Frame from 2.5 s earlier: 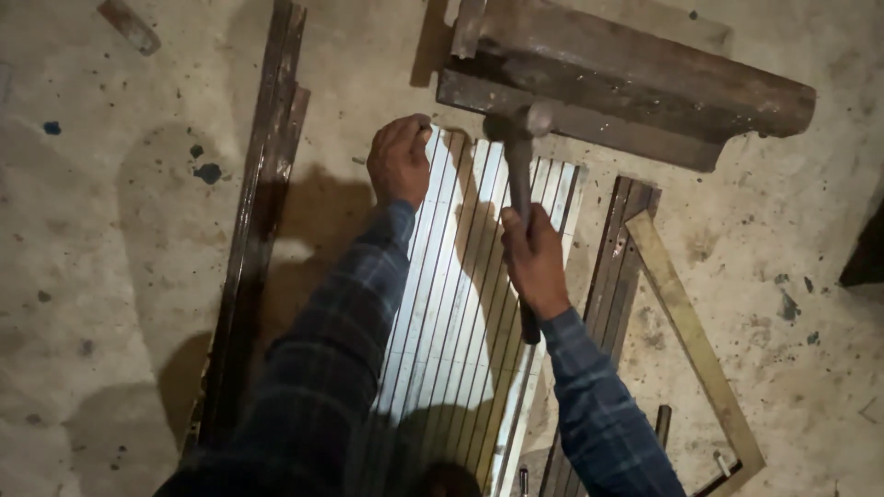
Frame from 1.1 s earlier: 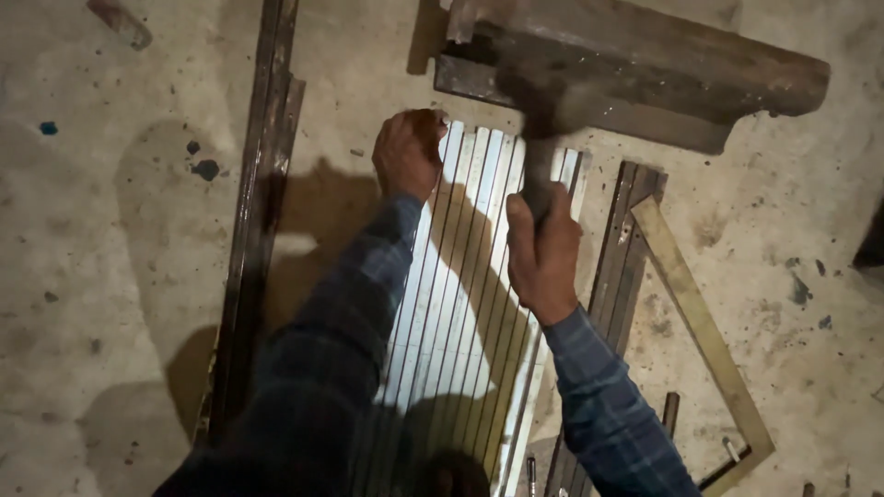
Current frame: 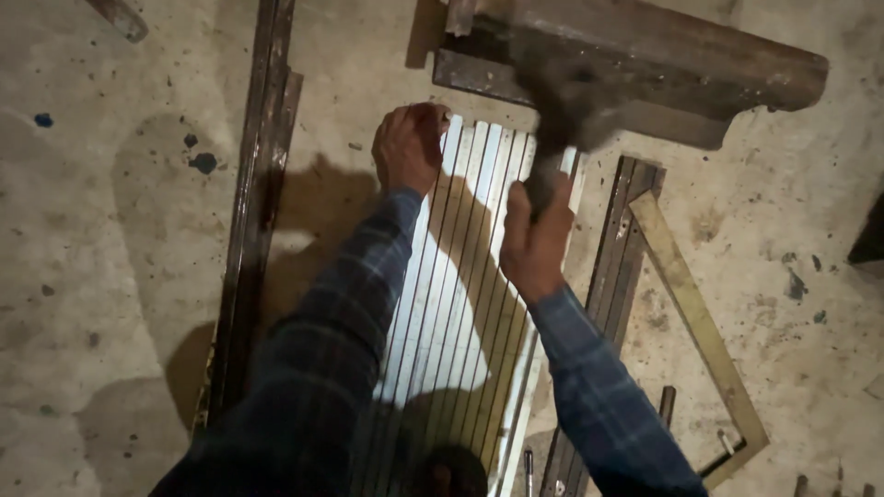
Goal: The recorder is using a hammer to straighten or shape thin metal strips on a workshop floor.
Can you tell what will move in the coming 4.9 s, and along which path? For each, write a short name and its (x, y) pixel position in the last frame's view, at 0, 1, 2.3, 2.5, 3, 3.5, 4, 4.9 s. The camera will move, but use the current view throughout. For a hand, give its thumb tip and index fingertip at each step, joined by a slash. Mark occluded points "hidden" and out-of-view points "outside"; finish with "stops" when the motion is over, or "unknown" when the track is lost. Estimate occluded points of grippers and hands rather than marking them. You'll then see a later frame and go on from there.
steel hammer with dark handle: (544, 173) (542, 178) (513, 225) (510, 237) (513, 238) (509, 196) (540, 205) (516, 246)
small metal punch: (443, 119) (449, 131) (441, 122) (451, 127) (456, 131) (464, 137) (458, 136) (469, 123)
left hand: (441, 126)/(443, 113) (448, 135)/(449, 127) (445, 128)/(442, 123) (457, 135)/(452, 129) (457, 139)/(455, 128) (451, 148)/(460, 133) (459, 142)/(457, 135) (471, 131)/(468, 124)
right hand: (519, 186)/(529, 178) (516, 197)/(525, 203) (501, 231)/(507, 248) (501, 242)/(503, 260) (504, 242)/(507, 254) (498, 212)/(515, 210) (525, 210)/(524, 231) (506, 251)/(511, 269)

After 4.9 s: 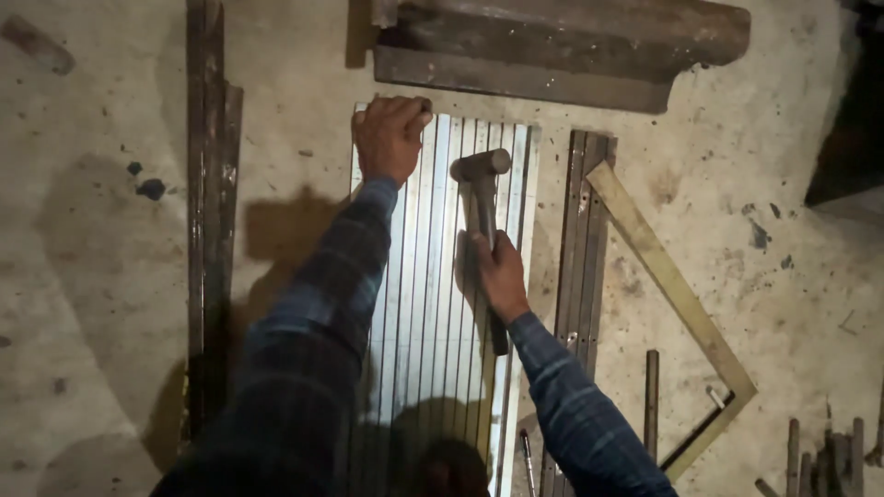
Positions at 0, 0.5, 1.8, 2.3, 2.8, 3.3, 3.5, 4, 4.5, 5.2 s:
steel hammer with dark handle: (488, 228) (500, 152) (497, 202) (496, 223) (485, 230) (498, 219) (499, 217) (489, 229) (519, 174) (504, 212)
small metal punch: (424, 108) (429, 106) (428, 108) (425, 112) (427, 120) (438, 124) stops
left hand: (427, 116)/(424, 109) (428, 116)/(427, 106) (428, 113)/(422, 104) (435, 119)/(434, 118) (437, 127)/(431, 117) (450, 133)/(444, 114) (452, 132)/(446, 114) (442, 126)/(439, 118) (443, 135)/(444, 128) (447, 127)/(442, 116)
right hand: (478, 234)/(486, 251) (480, 169)/(496, 167) (489, 208)/(493, 223) (486, 233)/(502, 236) (475, 241)/(498, 236) (495, 234)/(512, 236) (497, 229)/(513, 230) (473, 236)/(463, 241) (493, 197)/(501, 203) (495, 215)/(490, 235)

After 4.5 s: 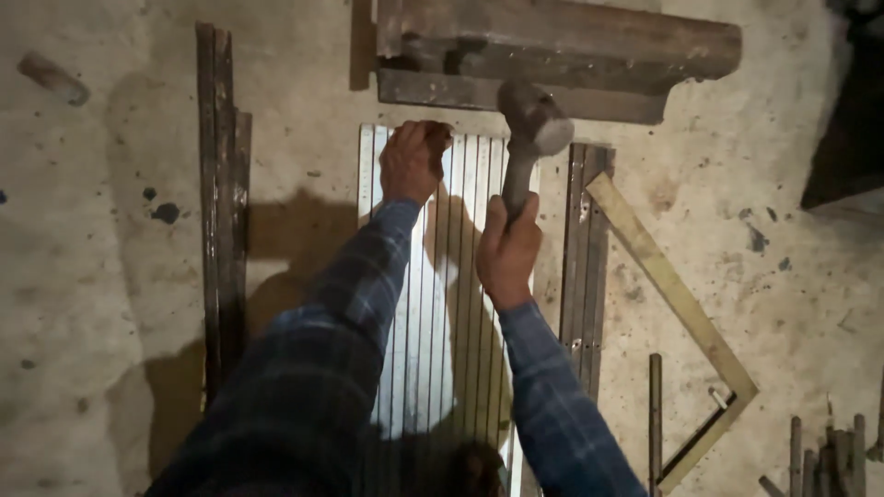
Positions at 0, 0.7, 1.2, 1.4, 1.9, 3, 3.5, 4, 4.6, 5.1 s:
steel hammer with dark handle: (519, 177) (506, 214) (500, 194) (502, 227) (503, 216) (542, 176) (505, 229) (514, 204) (521, 220) (548, 168)
small metal punch: (445, 134) (442, 127) (459, 132) (450, 126) (458, 130) (465, 130) (459, 127) (468, 126) stops
left hand: (444, 142)/(444, 135) (447, 134)/(442, 124) (455, 140)/(453, 128) (457, 132)/(451, 123) (458, 139)/(460, 128) (462, 137)/(466, 131) (465, 136)/(459, 126) (469, 134)/(465, 126) (474, 131)/(465, 122) (466, 135)/(470, 129)
right hand: (496, 200)/(503, 205) (497, 217)/(493, 236) (486, 200)/(502, 214) (494, 229)/(496, 247) (496, 218)/(494, 242) (519, 195)/(518, 209) (494, 231)/(491, 250) (501, 210)/(497, 231) (508, 222)/(504, 239) (524, 187)/(523, 204)

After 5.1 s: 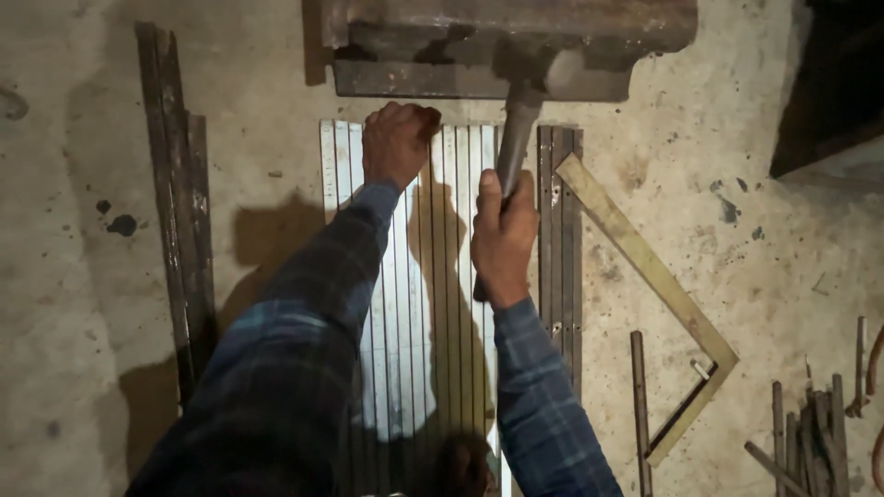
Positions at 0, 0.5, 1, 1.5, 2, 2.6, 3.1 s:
steel hammer with dark handle: (511, 155) (491, 212) (493, 194) (497, 167) (523, 152) (515, 210) (518, 183)
small metal punch: (435, 119) (436, 114) (442, 118) (442, 119) (448, 114) (449, 111) (463, 114)
left hand: (431, 126)/(435, 120) (442, 122)/(435, 115) (444, 126)/(440, 119) (444, 125)/(436, 114) (446, 125)/(440, 124) (455, 120)/(448, 109) (453, 121)/(460, 110)
right hand: (487, 175)/(489, 193) (479, 212)/(474, 227) (482, 198)/(480, 221) (481, 174)/(485, 199) (505, 172)/(508, 197) (502, 212)/(498, 230) (511, 191)/(503, 208)

